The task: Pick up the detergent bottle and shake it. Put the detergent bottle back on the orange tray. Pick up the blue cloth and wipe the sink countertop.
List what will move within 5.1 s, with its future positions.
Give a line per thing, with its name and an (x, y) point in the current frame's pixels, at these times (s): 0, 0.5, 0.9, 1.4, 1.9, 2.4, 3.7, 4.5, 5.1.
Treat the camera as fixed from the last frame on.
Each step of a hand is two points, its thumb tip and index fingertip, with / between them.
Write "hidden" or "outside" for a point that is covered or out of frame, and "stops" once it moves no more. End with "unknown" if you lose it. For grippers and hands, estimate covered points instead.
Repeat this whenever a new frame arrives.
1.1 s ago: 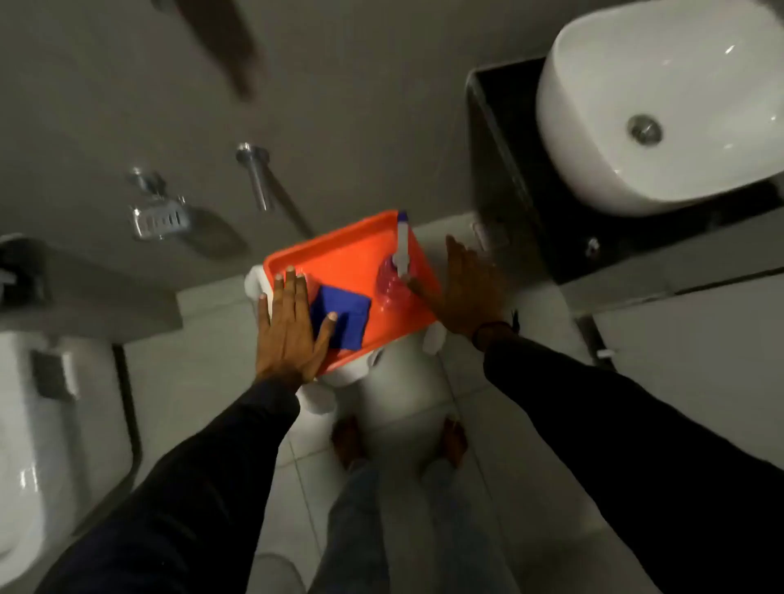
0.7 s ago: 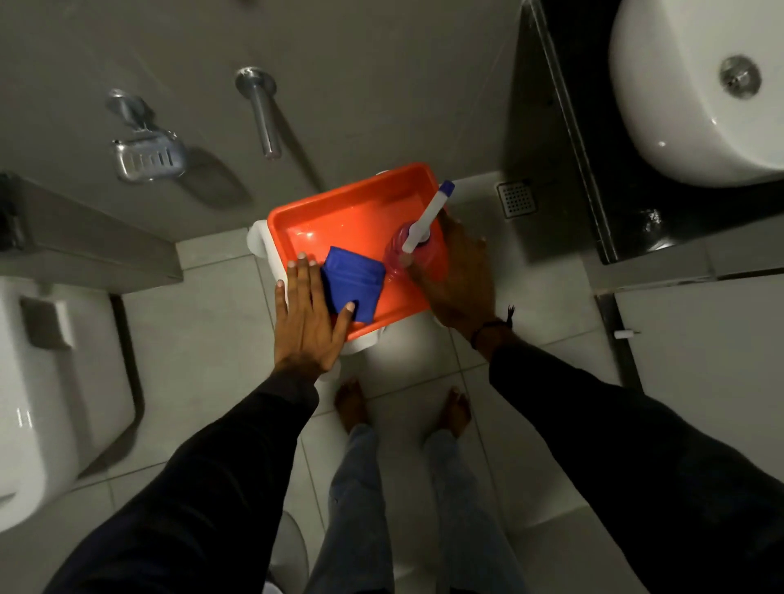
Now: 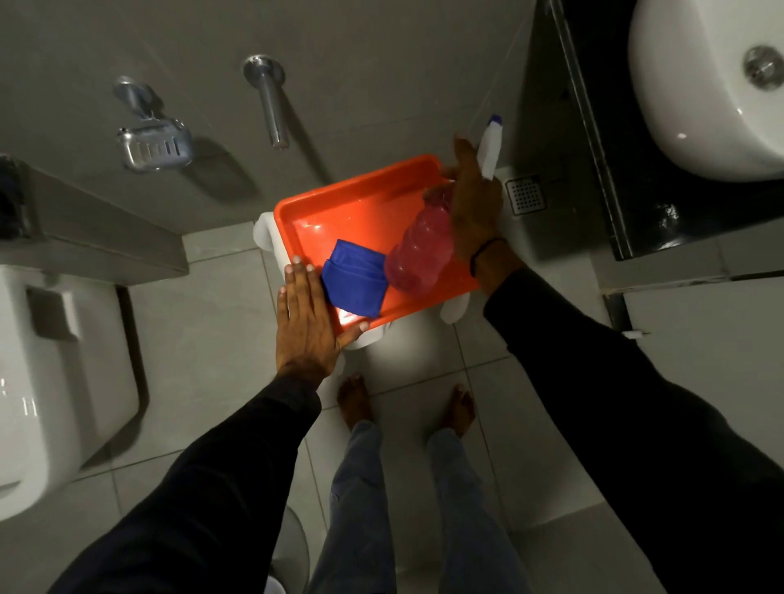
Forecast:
pink spray bottle: (431, 239) (450, 368) (439, 381) (463, 279) (423, 250) (452, 241) stops
folded blue cloth: (355, 278) (355, 278) (355, 278) (355, 278) (355, 278) (355, 278) (667, 305) (696, 228) (721, 220)
left hand: (366, 322)/(309, 271) (367, 323)/(310, 272) (366, 325)/(310, 271) (367, 325)/(310, 270) (366, 323)/(309, 269) (343, 278)/(323, 257) (637, 313)/(640, 299) (656, 171)/(636, 167) (773, 111)/(748, 58)
right hand: (447, 140)/(431, 174) (372, 313)/(383, 313) (380, 320)/(394, 334) (447, 192)/(447, 205) (411, 225)/(440, 203) (385, 298)/(398, 300) (695, 325)/(695, 322) (676, 271)/(688, 227) (697, 262)/(704, 213)

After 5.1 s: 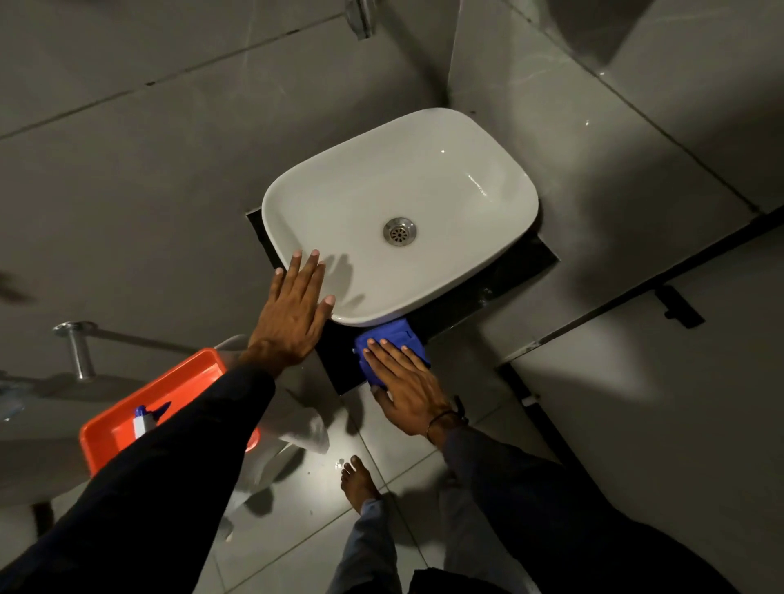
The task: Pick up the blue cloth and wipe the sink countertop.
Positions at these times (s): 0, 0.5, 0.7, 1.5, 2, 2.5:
folded blue cloth: (391, 348) (505, 285) (538, 266) (411, 341) (411, 344) (330, 437)
left hand: (326, 299)/(317, 264) (325, 299)/(308, 264) (323, 299)/(304, 266) (337, 374)/(334, 376) (415, 366)/(411, 369) (315, 453)/(318, 454)
right hand: (378, 387)/(371, 349) (500, 305)/(492, 274) (519, 287)/(521, 254) (429, 353)/(407, 327) (423, 343)/(425, 327) (334, 435)/(341, 412)

